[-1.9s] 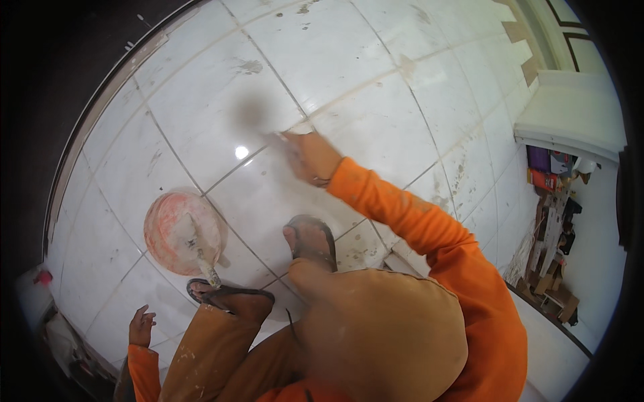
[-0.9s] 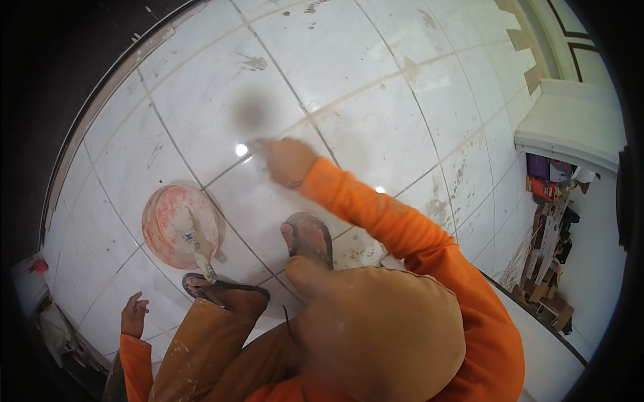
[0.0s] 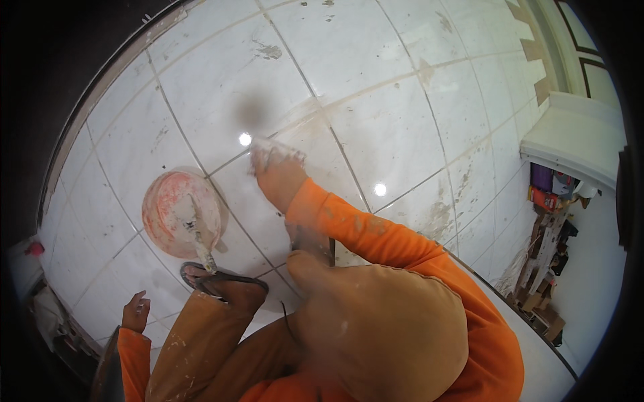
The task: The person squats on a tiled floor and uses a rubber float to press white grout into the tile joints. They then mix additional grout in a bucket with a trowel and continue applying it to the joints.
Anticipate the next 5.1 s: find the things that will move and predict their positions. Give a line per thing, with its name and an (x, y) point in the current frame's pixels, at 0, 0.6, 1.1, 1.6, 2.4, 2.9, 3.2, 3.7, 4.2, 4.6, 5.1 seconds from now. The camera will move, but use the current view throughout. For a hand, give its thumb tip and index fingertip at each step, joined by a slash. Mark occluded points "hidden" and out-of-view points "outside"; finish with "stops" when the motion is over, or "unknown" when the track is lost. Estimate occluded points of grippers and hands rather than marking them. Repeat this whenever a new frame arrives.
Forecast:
rectangular rubber grout float: (276, 155) (329, 157) (381, 78) (264, 141) (349, 92) (384, 76) (276, 125) (269, 134) (275, 107) (273, 172) (218, 182)
left hand: (148, 302)/(143, 293) (144, 300)/(140, 289) (144, 302)/(141, 292) (132, 277)/(129, 265) (146, 312)/(144, 301) (130, 298)/(128, 288) (126, 289)/(125, 279) (135, 305)/(133, 294) (133, 309)/(131, 299) (164, 341)/(161, 333) (165, 342)/(163, 332)
right hand: (275, 177)/(262, 148) (344, 176)/(320, 162) (385, 85)/(380, 67) (265, 153)/(251, 140) (358, 99)/(356, 82) (386, 86)/(381, 70) (284, 141)/(279, 129) (269, 146)/(272, 124) (284, 130)/(274, 113) (298, 177)/(269, 160) (228, 190)/(219, 167)

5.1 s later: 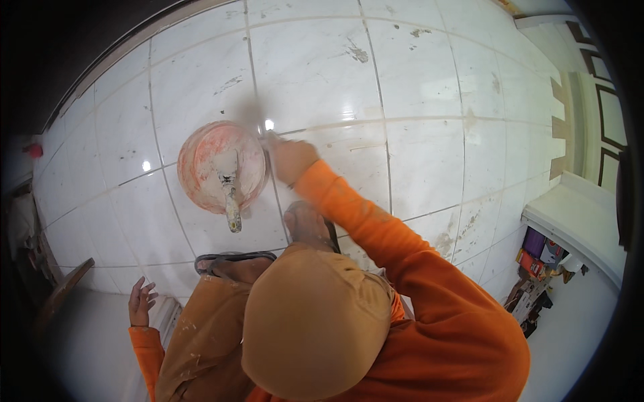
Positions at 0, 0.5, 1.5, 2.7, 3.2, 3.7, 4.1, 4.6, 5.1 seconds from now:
rectangular rubber grout float: (269, 148) (413, 124) (369, 108) (329, 126) (252, 168) (317, 154) (236, 146) (294, 144) (271, 129)
small orange grout bucket: (222, 167) (223, 164) (157, 238) stops
left hand: (143, 288)/(142, 277) (204, 199)/(205, 186) (208, 264)/(204, 258) (230, 254)/(222, 246) (230, 257)/(222, 247) (231, 256)/(222, 246) (233, 255)/(225, 245) stops
right hand: (276, 158)/(274, 134) (412, 120)/(414, 108) (367, 110)/(371, 91) (335, 131)/(333, 109) (265, 180)/(242, 157) (339, 174)/(325, 149) (240, 170)/(237, 156) (300, 163)/(277, 144) (272, 147)/(273, 129)

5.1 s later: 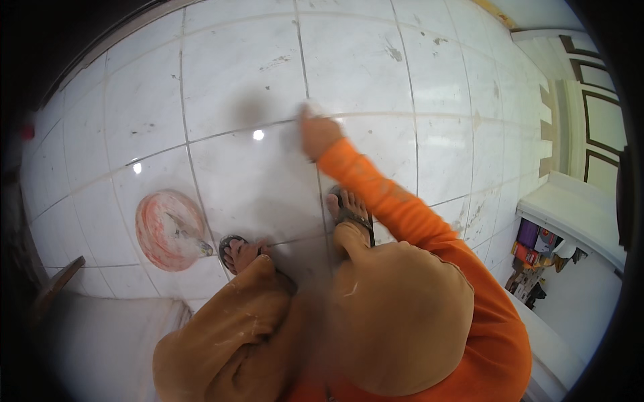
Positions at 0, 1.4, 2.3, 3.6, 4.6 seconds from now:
rectangular rubber grout float: (307, 115) (280, 135) (237, 172) (166, 282) (182, 277)
grout-covered trowel: (191, 240) (191, 240) (191, 240) (180, 230) (181, 261)
left hand: (259, 250)/(249, 239) (259, 246)/(249, 234) (259, 243)/(250, 231) (163, 292)/(158, 279) (171, 274)/(163, 260)
right hand: (307, 132)/(308, 116) (289, 154)/(273, 125) (248, 182)/(236, 165) (201, 238)/(188, 218) (224, 246)/(196, 246)

